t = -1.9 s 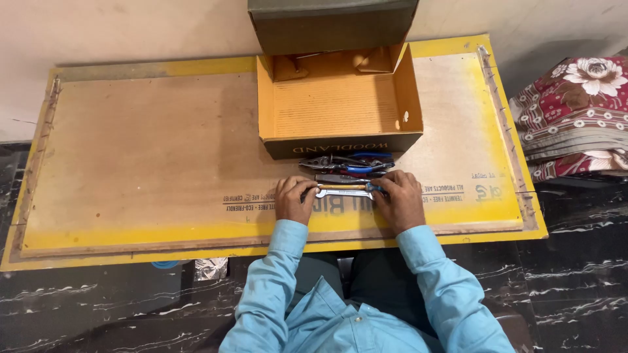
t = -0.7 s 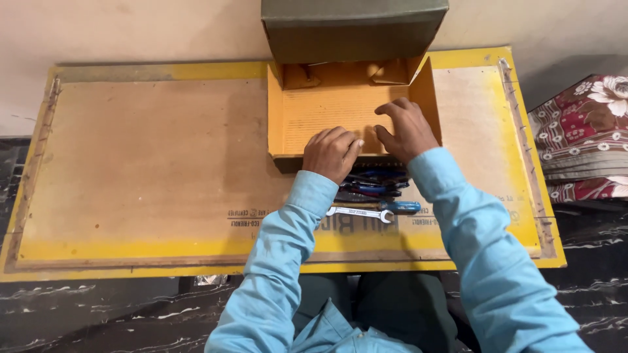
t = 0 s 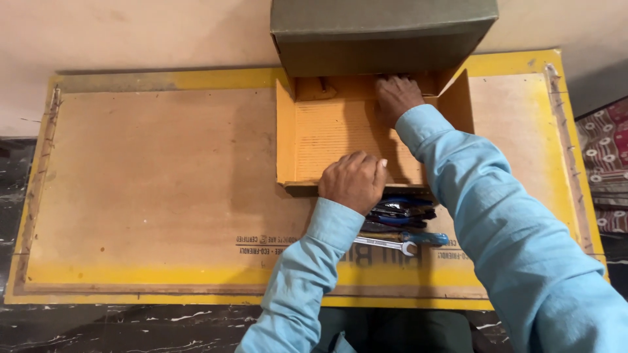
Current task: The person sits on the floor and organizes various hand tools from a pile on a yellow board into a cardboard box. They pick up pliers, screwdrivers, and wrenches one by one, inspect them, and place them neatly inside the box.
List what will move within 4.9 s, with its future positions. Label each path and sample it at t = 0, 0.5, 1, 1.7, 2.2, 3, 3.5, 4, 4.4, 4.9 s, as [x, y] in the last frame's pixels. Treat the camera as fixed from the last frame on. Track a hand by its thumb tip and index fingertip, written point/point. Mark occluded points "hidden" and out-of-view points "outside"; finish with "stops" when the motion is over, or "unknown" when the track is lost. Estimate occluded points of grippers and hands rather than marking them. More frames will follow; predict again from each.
metal T-handle wrench: hidden hidden hidden [349, 104] [368, 145] [361, 237] [366, 230] [367, 235] hidden hidden
pile of assorted hand tools: [391, 226] [391, 226] [391, 226] [391, 226] [391, 226] [391, 226] [391, 226] [367, 229] [372, 224] [366, 220]
left hand: [382, 161]/[371, 168] [378, 161]/[368, 169] [375, 163]/[366, 171] [378, 164]/[368, 169] [334, 196]/[326, 178] [324, 231]/[316, 208] [334, 233]/[323, 211] [337, 241]/[329, 220] [366, 245]/[356, 206] [356, 247]/[347, 213]
right hand: [383, 107]/[385, 93] [392, 84]/[391, 82] [382, 76]/[380, 72] [380, 108]/[377, 100] [409, 158]/[418, 153] [403, 256]/[406, 245] [405, 241]/[406, 231] [388, 255]/[395, 217] [389, 255]/[391, 200] [387, 247]/[392, 202]

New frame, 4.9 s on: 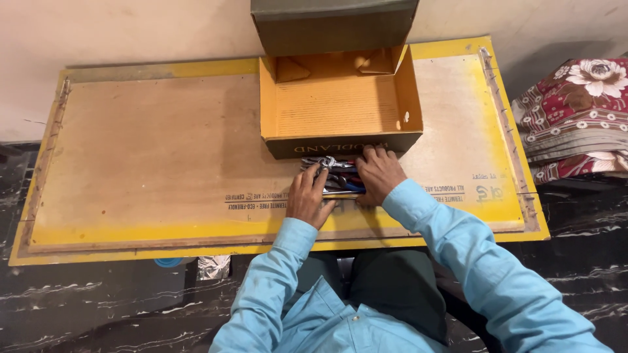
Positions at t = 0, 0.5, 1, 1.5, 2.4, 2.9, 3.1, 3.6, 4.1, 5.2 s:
left hand: [335, 204]/[325, 170] [334, 202]/[324, 166] [335, 204]/[325, 167] [331, 201]/[328, 164] [333, 198]/[325, 170] [333, 198]/[322, 169] [342, 200]/[320, 166] [340, 208]/[322, 171] [321, 193]/[316, 171] [316, 195]/[322, 177]
right hand: [362, 202]/[363, 161] [363, 201]/[360, 164] [362, 203]/[368, 169] [361, 204]/[358, 167] [353, 211]/[354, 177] [348, 213]/[354, 170] [351, 212]/[356, 162] [353, 213]/[359, 164] [358, 203]/[355, 165] [354, 206]/[360, 170]

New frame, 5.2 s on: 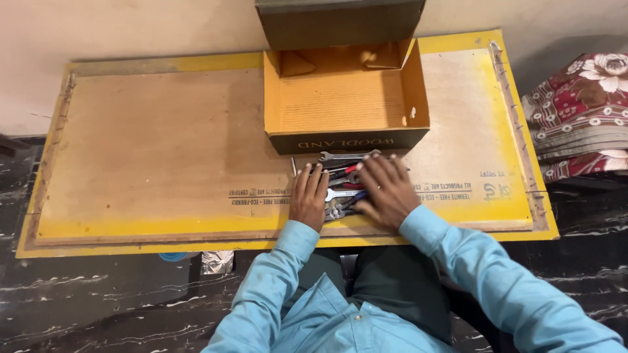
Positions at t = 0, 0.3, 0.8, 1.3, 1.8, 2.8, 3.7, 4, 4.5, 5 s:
blue-handled pliers: [348, 207] [348, 201] [348, 200] [354, 201] [353, 205] [346, 203] [353, 190] [355, 186] [357, 186] [361, 192]
left hand: [318, 192]/[325, 173] [322, 179]/[324, 164] [317, 183]/[298, 161] [348, 204]/[314, 168] [354, 218]/[320, 169] [342, 214]/[319, 168] [331, 191]/[310, 156] [342, 191]/[319, 161] [346, 200]/[331, 161] [347, 201]/[334, 166]
right hand: [356, 203]/[363, 166] [347, 205]/[359, 162] [347, 212]/[358, 160] [376, 179]/[399, 152] [380, 176]/[404, 155] [356, 215]/[356, 154] [352, 189]/[346, 160] [352, 194]/[367, 154] [354, 192]/[367, 157] [359, 200]/[369, 164]

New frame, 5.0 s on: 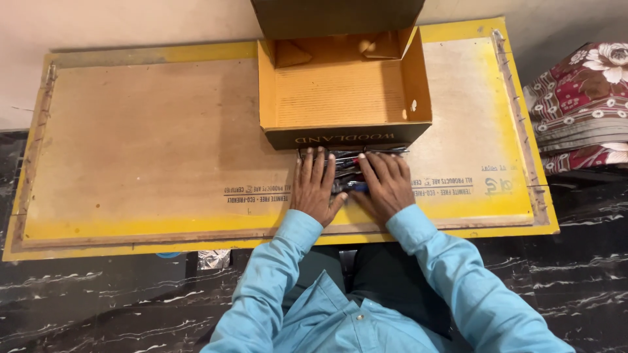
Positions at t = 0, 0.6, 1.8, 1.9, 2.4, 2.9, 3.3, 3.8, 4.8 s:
blue-handled pliers: [357, 186] [359, 200] [347, 205] [347, 208] [355, 214] [362, 219] [363, 219] [359, 215] [352, 210]
left hand: [343, 196]/[329, 160] [344, 194]/[325, 161] [338, 216]/[336, 212] [337, 216]/[335, 213] [328, 200]/[334, 196] [339, 191]/[358, 178] [346, 200]/[364, 181] [339, 192]/[363, 187] [351, 200]/[352, 186]
right hand: [355, 195]/[365, 158] [353, 207]/[371, 167] [369, 225]/[370, 200] [367, 230]/[370, 206] [362, 246]/[363, 233] [380, 222]/[336, 224] [381, 213]/[334, 222] [377, 218]/[342, 224] [371, 226]/[342, 225]

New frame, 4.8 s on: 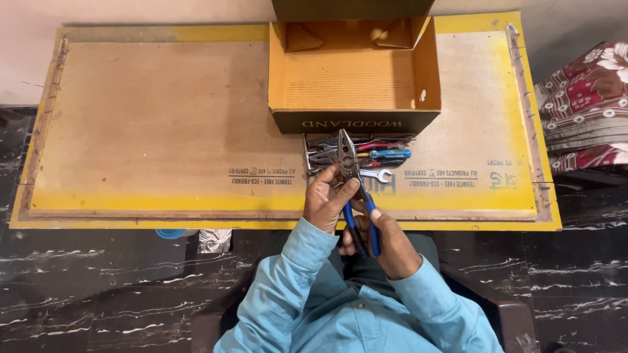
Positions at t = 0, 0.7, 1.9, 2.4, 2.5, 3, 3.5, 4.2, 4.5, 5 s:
blue-handled pliers: [356, 192] [368, 197] [380, 216] [370, 212] [368, 212] [366, 212] [366, 210] [359, 214] [356, 217] [365, 212]
left hand: [356, 181]/[357, 169] [362, 193]/[356, 168] [384, 230]/[374, 212] [373, 206]/[367, 180] [371, 201]/[367, 175] [364, 188]/[369, 176] [363, 187]/[370, 178] [363, 187]/[370, 180] [364, 193]/[370, 180] [360, 187]/[368, 168]
right hand: [374, 209]/[345, 208] [381, 214]/[359, 225] [401, 219]/[357, 211] [394, 214]/[354, 216] [391, 212]/[347, 210] [397, 198]/[350, 222] [393, 189]/[352, 204] [371, 200]/[348, 214] [347, 222]/[348, 214] [356, 217]/[356, 199]

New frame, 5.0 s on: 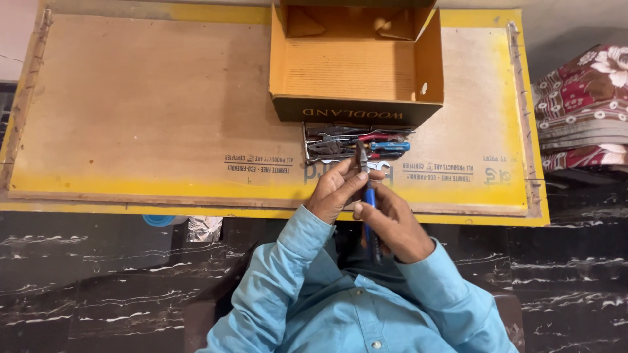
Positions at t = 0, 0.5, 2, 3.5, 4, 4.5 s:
blue-handled pliers: [368, 201] [372, 139] [296, 63] stops
left hand: [361, 176]/[369, 157] [341, 139]/[339, 115] [315, 103]/[312, 96] [314, 103]/[318, 87] [320, 165]/[320, 145] [324, 169]/[307, 141]
right hand: [358, 206]/[356, 188] [366, 135]/[357, 135] [287, 95]/[310, 75] [341, 93]/[337, 89] [410, 136]/[404, 126] [399, 158]/[402, 136]

